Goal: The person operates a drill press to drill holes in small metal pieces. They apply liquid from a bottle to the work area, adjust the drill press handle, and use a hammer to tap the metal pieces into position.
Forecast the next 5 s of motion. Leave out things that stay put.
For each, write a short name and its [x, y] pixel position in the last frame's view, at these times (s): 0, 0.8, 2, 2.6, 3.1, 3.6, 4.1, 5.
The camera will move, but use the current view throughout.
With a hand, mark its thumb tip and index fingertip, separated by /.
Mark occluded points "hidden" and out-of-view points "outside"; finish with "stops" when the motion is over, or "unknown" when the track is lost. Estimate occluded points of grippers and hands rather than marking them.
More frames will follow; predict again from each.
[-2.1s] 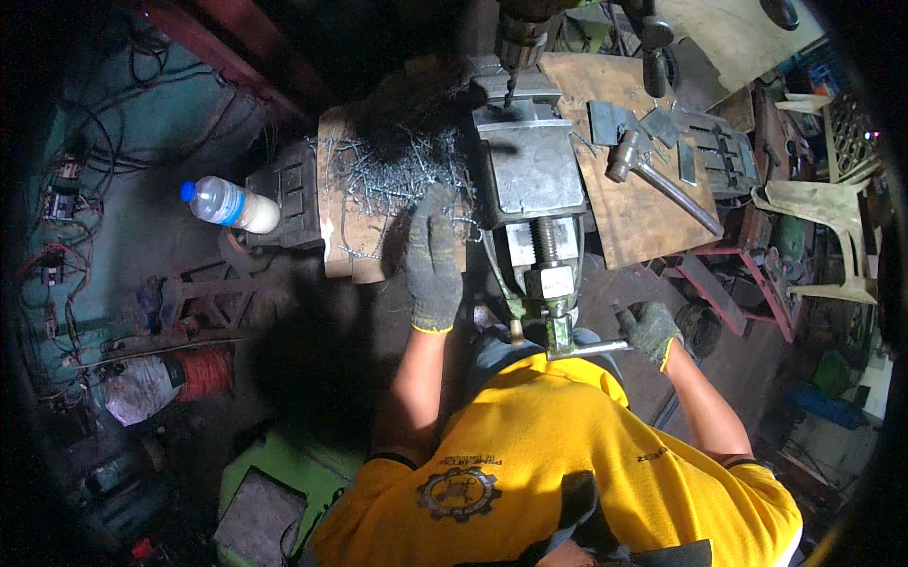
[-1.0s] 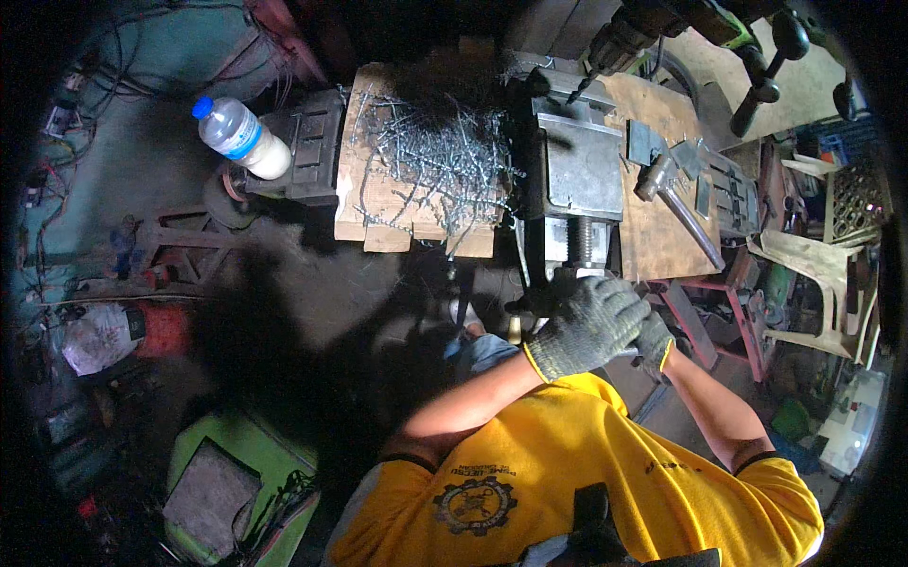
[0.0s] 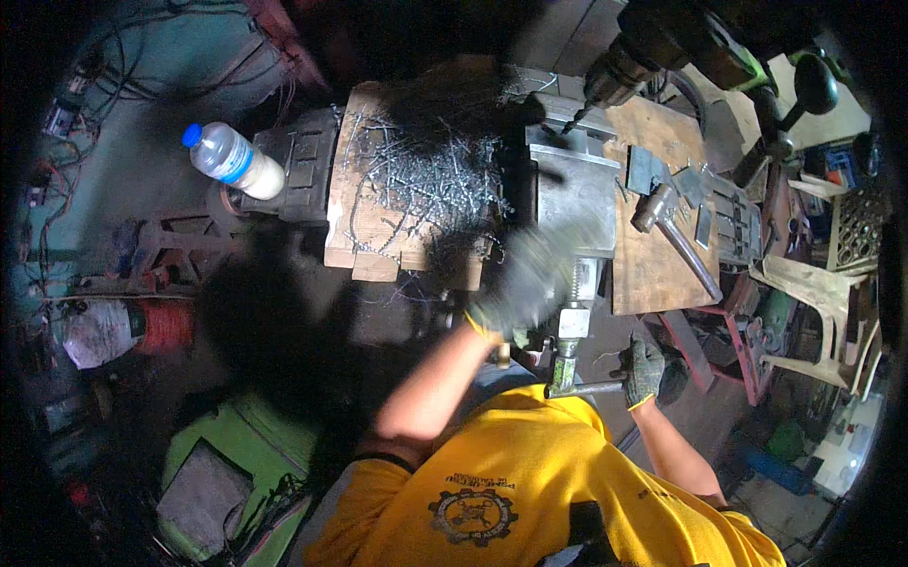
steel hammer: [677, 241] [677, 241] [677, 241] [677, 241] [677, 241] [677, 241] [677, 240] [636, 391]
left hand: [577, 253]/[593, 242] [549, 189]/[515, 147] [504, 130]/[509, 123] [495, 133]/[504, 125] [516, 150]/[506, 126] [501, 139]/[499, 129] [470, 209]/[427, 177] [650, 431]/[639, 432]
right hand: [637, 333]/[629, 351] [633, 336]/[626, 348] [636, 336]/[625, 350] [633, 337]/[624, 347] [613, 342]/[606, 355] [607, 342]/[610, 356] [686, 265]/[696, 256] [639, 457]/[638, 423]

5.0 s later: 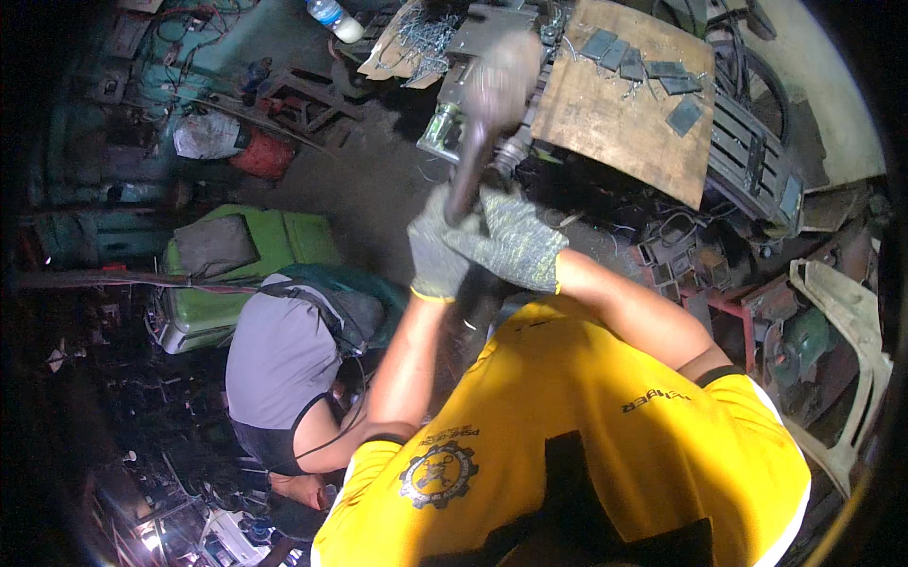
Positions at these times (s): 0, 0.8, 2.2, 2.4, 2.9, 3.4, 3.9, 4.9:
steel hammer: [477, 149] [484, 184] [615, 143] [634, 134] [629, 122] hidden hidden [639, 125]
left hand: [485, 209]/[465, 193] [468, 235]/[455, 223] [638, 206]/[632, 200] [607, 197]/[605, 193] [445, 134]/[444, 129] [432, 107]/[436, 104] [391, 106]/[395, 98] [450, 115]/[429, 84]
right hand: [457, 229]/[463, 176] [621, 287]/[625, 275] [639, 196]/[638, 193] [686, 177]/[696, 163] [674, 151]/[686, 148] [346, 133]/[365, 116] [372, 152]/[389, 147] [561, 200]/[572, 200]

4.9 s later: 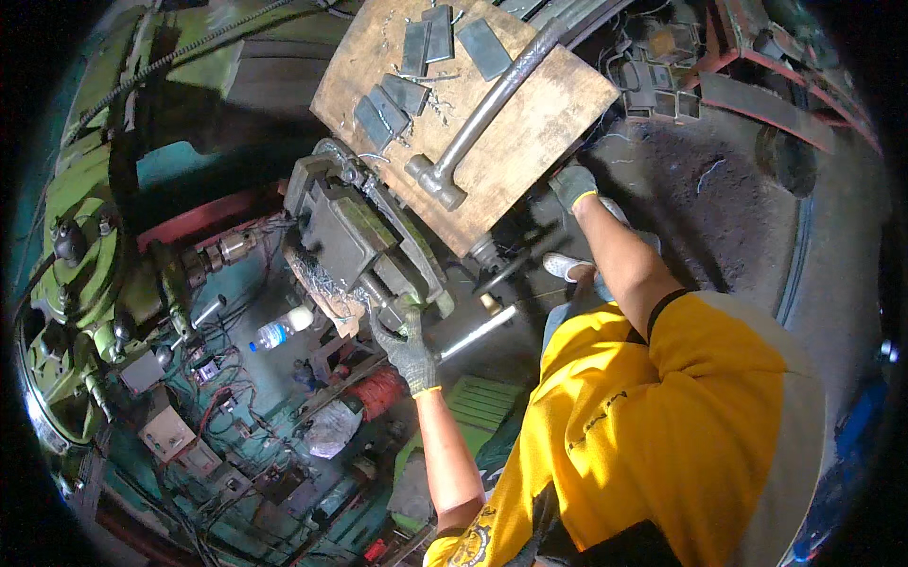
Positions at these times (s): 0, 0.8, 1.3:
right hand: [549, 196]/[554, 181] [598, 181]/[599, 173] [693, 77]/[696, 65]

